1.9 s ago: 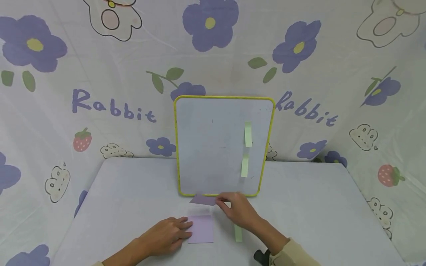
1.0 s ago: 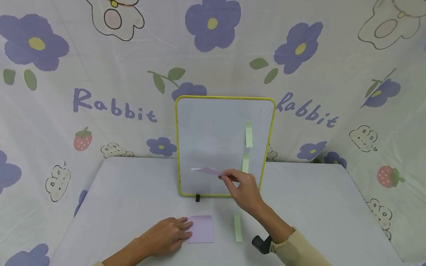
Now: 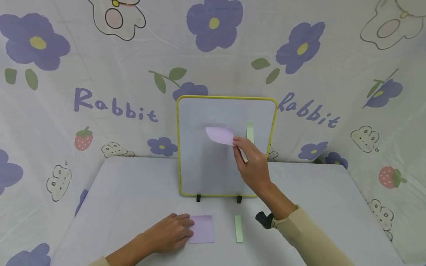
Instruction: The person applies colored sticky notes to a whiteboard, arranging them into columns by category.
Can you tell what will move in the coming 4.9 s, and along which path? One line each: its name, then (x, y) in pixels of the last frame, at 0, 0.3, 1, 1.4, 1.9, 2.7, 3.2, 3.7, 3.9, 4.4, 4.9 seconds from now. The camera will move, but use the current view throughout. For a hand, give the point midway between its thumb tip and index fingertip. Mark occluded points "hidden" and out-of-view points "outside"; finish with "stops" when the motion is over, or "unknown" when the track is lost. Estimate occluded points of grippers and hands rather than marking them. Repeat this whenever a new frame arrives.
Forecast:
left hand: (196, 227) (199, 221) (199, 156) (205, 144) (206, 138) (207, 136) (206, 134) (205, 136) (206, 137) stops
right hand: (236, 145) (238, 140) (234, 137) (231, 137) (231, 138) (234, 139) (232, 137) (231, 140) (229, 142) (217, 144) (221, 138)

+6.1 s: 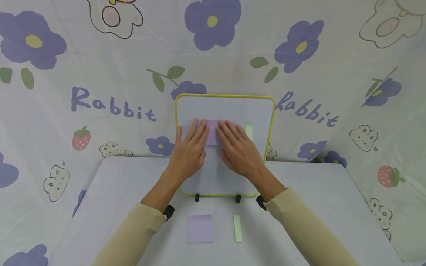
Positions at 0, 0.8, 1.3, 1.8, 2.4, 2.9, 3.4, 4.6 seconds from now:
left hand: (210, 137) (210, 138) (209, 141) (206, 146) (198, 184) (202, 213) (199, 217) (198, 217)
right hand: (224, 138) (219, 141) (224, 141) (225, 149) (220, 190) (216, 215) (214, 223) (214, 224)

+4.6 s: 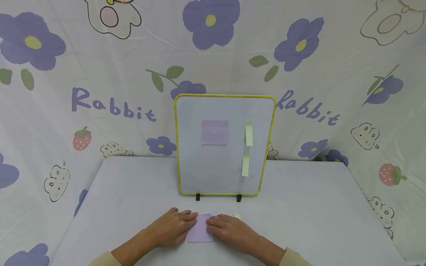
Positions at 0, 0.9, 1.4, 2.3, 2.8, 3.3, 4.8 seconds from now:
purple square sticky note: (200, 228) (200, 226) (200, 221) (208, 187) (211, 164) (216, 155) (214, 160)
left hand: (198, 217) (195, 218) (194, 217) (196, 220) (196, 219) (196, 219) (199, 201)
right hand: (214, 223) (213, 222) (213, 213) (221, 186) (225, 167) (227, 161) (225, 164)

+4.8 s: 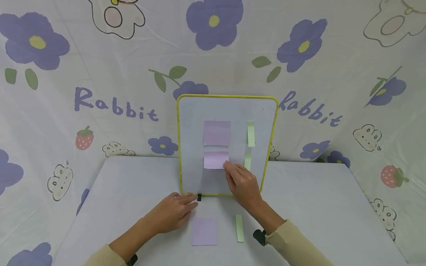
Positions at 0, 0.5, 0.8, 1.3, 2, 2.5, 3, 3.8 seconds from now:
left hand: (200, 201) (200, 167) (205, 164) stops
right hand: (227, 165) (227, 165) (227, 165) (227, 165) (216, 167) (220, 164) (226, 165) (227, 166)

